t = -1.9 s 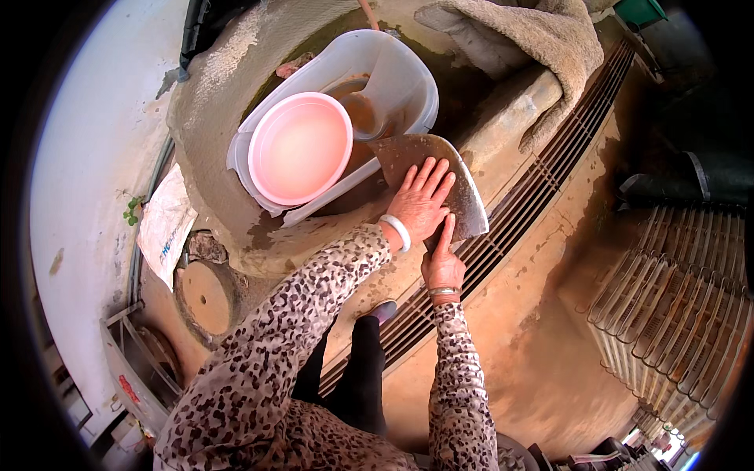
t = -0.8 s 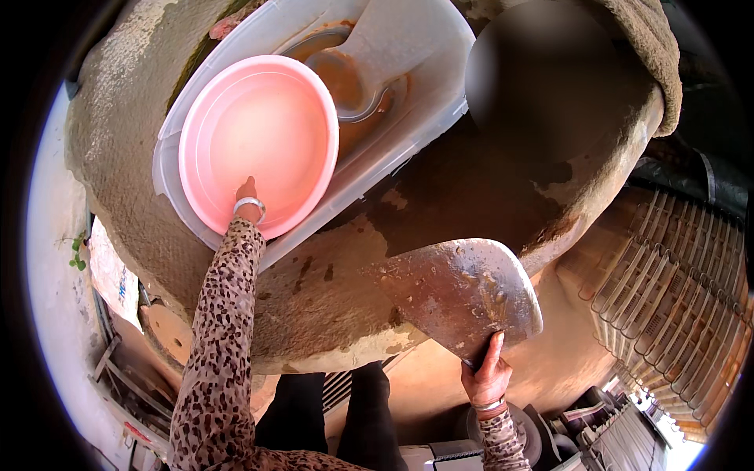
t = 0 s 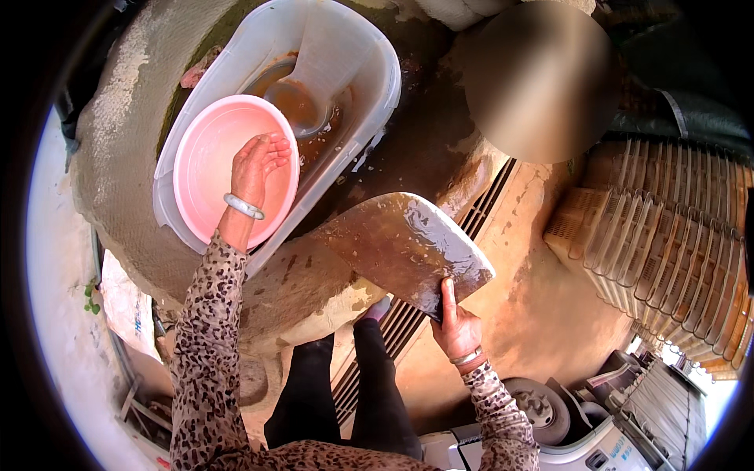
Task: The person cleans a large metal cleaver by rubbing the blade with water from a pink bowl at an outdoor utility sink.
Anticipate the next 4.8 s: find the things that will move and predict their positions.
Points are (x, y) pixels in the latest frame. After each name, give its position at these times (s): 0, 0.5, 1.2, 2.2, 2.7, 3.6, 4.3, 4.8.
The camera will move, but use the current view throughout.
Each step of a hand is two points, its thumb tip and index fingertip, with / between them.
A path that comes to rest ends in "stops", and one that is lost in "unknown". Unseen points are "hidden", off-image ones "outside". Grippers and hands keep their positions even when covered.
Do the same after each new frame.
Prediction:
large rusty metal cleaver: (405, 250) (397, 255) (383, 223) (364, 228) (364, 231) (368, 208) (397, 192) (418, 196)
left hand: (270, 142)/(283, 142) (223, 196)/(226, 199) (419, 254)/(425, 215) (393, 240)/(393, 201) (394, 245)/(385, 206) (406, 236)/(401, 194) (429, 244)/(445, 204) (444, 242)/(467, 206)
right hand: (437, 318)/(449, 278) (430, 313)/(446, 281) (424, 297)/(424, 252) (434, 255)/(425, 223) (432, 258)/(427, 223) (434, 253)/(435, 212) (434, 267)/(463, 226) (439, 268)/(478, 226)

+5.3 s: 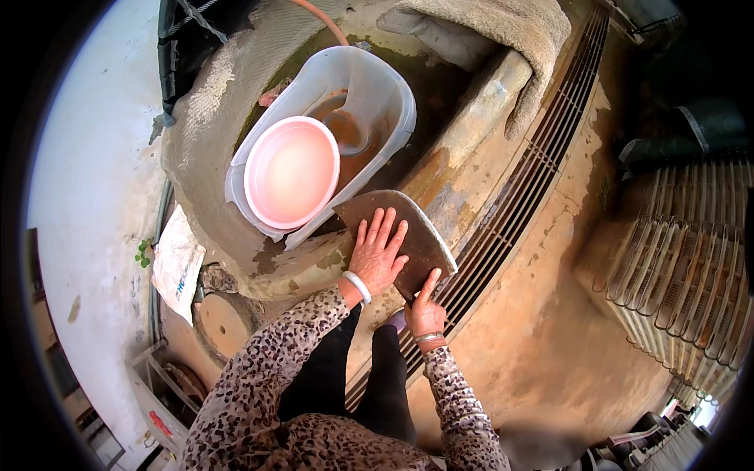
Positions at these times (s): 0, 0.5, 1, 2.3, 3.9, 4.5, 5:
large rusty metal cleaver: (401, 240) (414, 197) (417, 201) (396, 235) (405, 225) (407, 194) (398, 238)
left hand: (404, 250)/(405, 213) (419, 222)/(425, 185) (423, 233)/(433, 199) (410, 246)/(410, 207) (416, 246)/(421, 209) (423, 218)/(425, 179) (417, 261)/(419, 220)
right hand: (416, 296)/(443, 263) (414, 275)/(455, 242) (411, 282)/(449, 250) (409, 293)/(430, 251) (416, 290)/(436, 245) (424, 268)/(443, 221) (416, 302)/(436, 256)

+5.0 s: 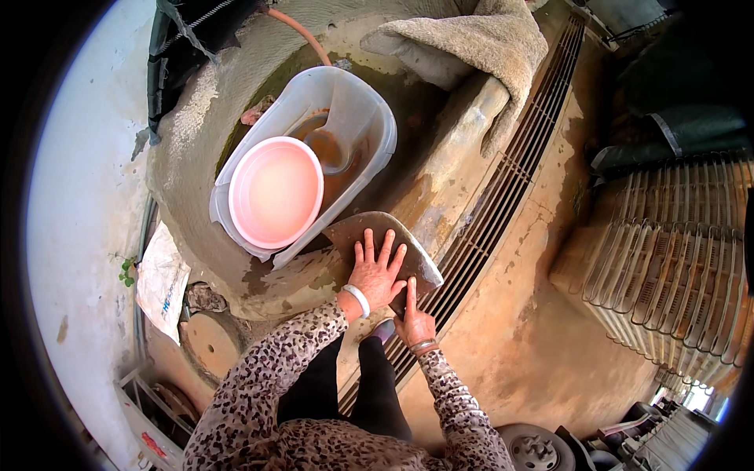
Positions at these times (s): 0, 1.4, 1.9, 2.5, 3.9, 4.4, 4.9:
large rusty metal cleaver: (384, 256) (367, 215) (354, 254) (366, 199) (399, 249) (409, 207) (400, 234)
left hand: (402, 277)/(403, 238) (379, 235)/(372, 198) (374, 265)/(360, 231) (389, 223)/(373, 189) (412, 275)/(422, 245) (414, 220)/(413, 187) (405, 246)/(405, 210)
right hand: (402, 314)/(419, 270) (414, 258)/(397, 218) (411, 278)/(384, 243) (418, 247)/(400, 206) (404, 307)/(428, 272) (410, 279)/(437, 243) (399, 298)/(425, 261)

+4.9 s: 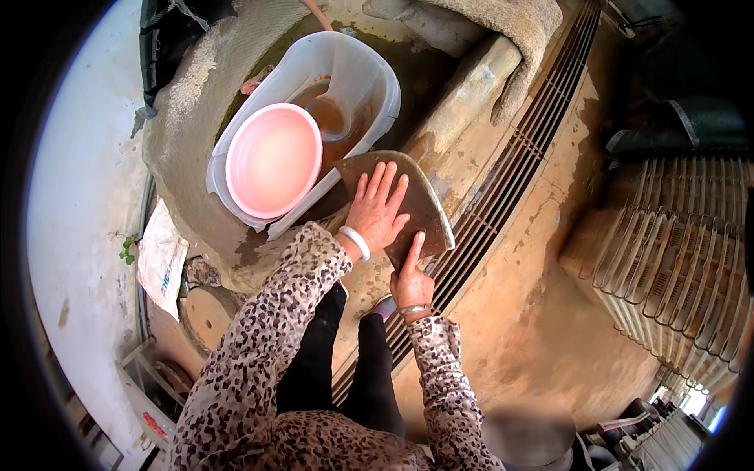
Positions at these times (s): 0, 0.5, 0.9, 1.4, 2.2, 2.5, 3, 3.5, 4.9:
large rusty metal cleaver: (399, 203) (387, 235) (392, 229) (393, 184) (374, 165) (371, 204) (362, 161) (354, 194) (377, 175)
left hand: (405, 215)/(406, 175) (399, 246)/(404, 208) (404, 244)/(408, 203) (406, 205)/(400, 163) (396, 184)/(380, 144) (393, 213)/(378, 171) (382, 178)/(360, 139) (370, 195)/(341, 162) (395, 188)/(377, 146)
right hand: (398, 273)/(427, 233) (390, 295)/(419, 256) (396, 291)/(424, 253) (405, 260)/(425, 215) (406, 242)/(415, 190) (404, 264)/(412, 214) (403, 227)/(400, 176) (405, 240)/(385, 189) (413, 240)/(412, 190)

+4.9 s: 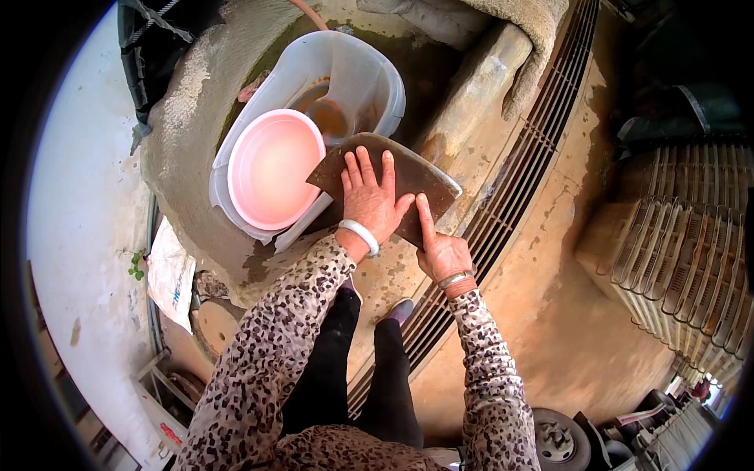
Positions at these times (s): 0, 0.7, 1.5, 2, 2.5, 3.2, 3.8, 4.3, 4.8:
large rusty metal cleaver: (385, 184) (388, 191) (391, 170) (387, 198) (383, 238) (408, 164) (453, 320) (437, 407) (441, 429)
left hand: (406, 196)/(383, 153) (410, 214)/(415, 177) (408, 200)/(416, 161) (405, 219)/(410, 179) (403, 259)/(409, 221) (429, 190)/(432, 153) (275, 391)/(352, 350) outside/(339, 459) outside
right hand: (427, 250)/(424, 197) (421, 264)/(426, 213) (412, 255)/(426, 203) (408, 271)/(424, 221) (396, 304)/(420, 259) (430, 243)/(453, 189) (468, 408)/(454, 423) (450, 469)/outside outside

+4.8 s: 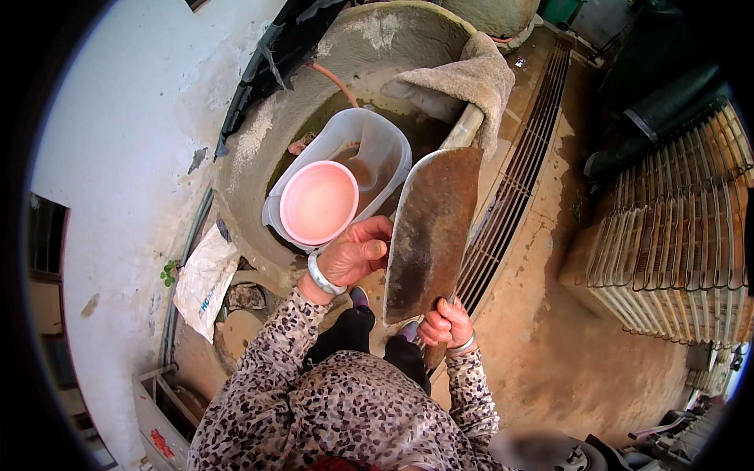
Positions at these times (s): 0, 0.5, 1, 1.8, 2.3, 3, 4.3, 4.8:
large rusty metal cleaver: (431, 233) (428, 238) (463, 210) (443, 208) (440, 220) (449, 196) (447, 207) (440, 190)
left hand: (376, 243)/(395, 230) (378, 235)/(407, 224) (378, 222)/(377, 215) (437, 228)/(433, 202) (436, 233)/(431, 206) (441, 212)/(439, 187) (438, 222)/(437, 195) (436, 205)/(434, 181)
right hand: (444, 300)/(433, 297) (443, 303)/(435, 303) (454, 261)/(456, 272) (429, 251)/(431, 252) (427, 253)/(430, 253) (432, 234)/(434, 237) (428, 240)/(431, 240) (426, 227)/(428, 228)

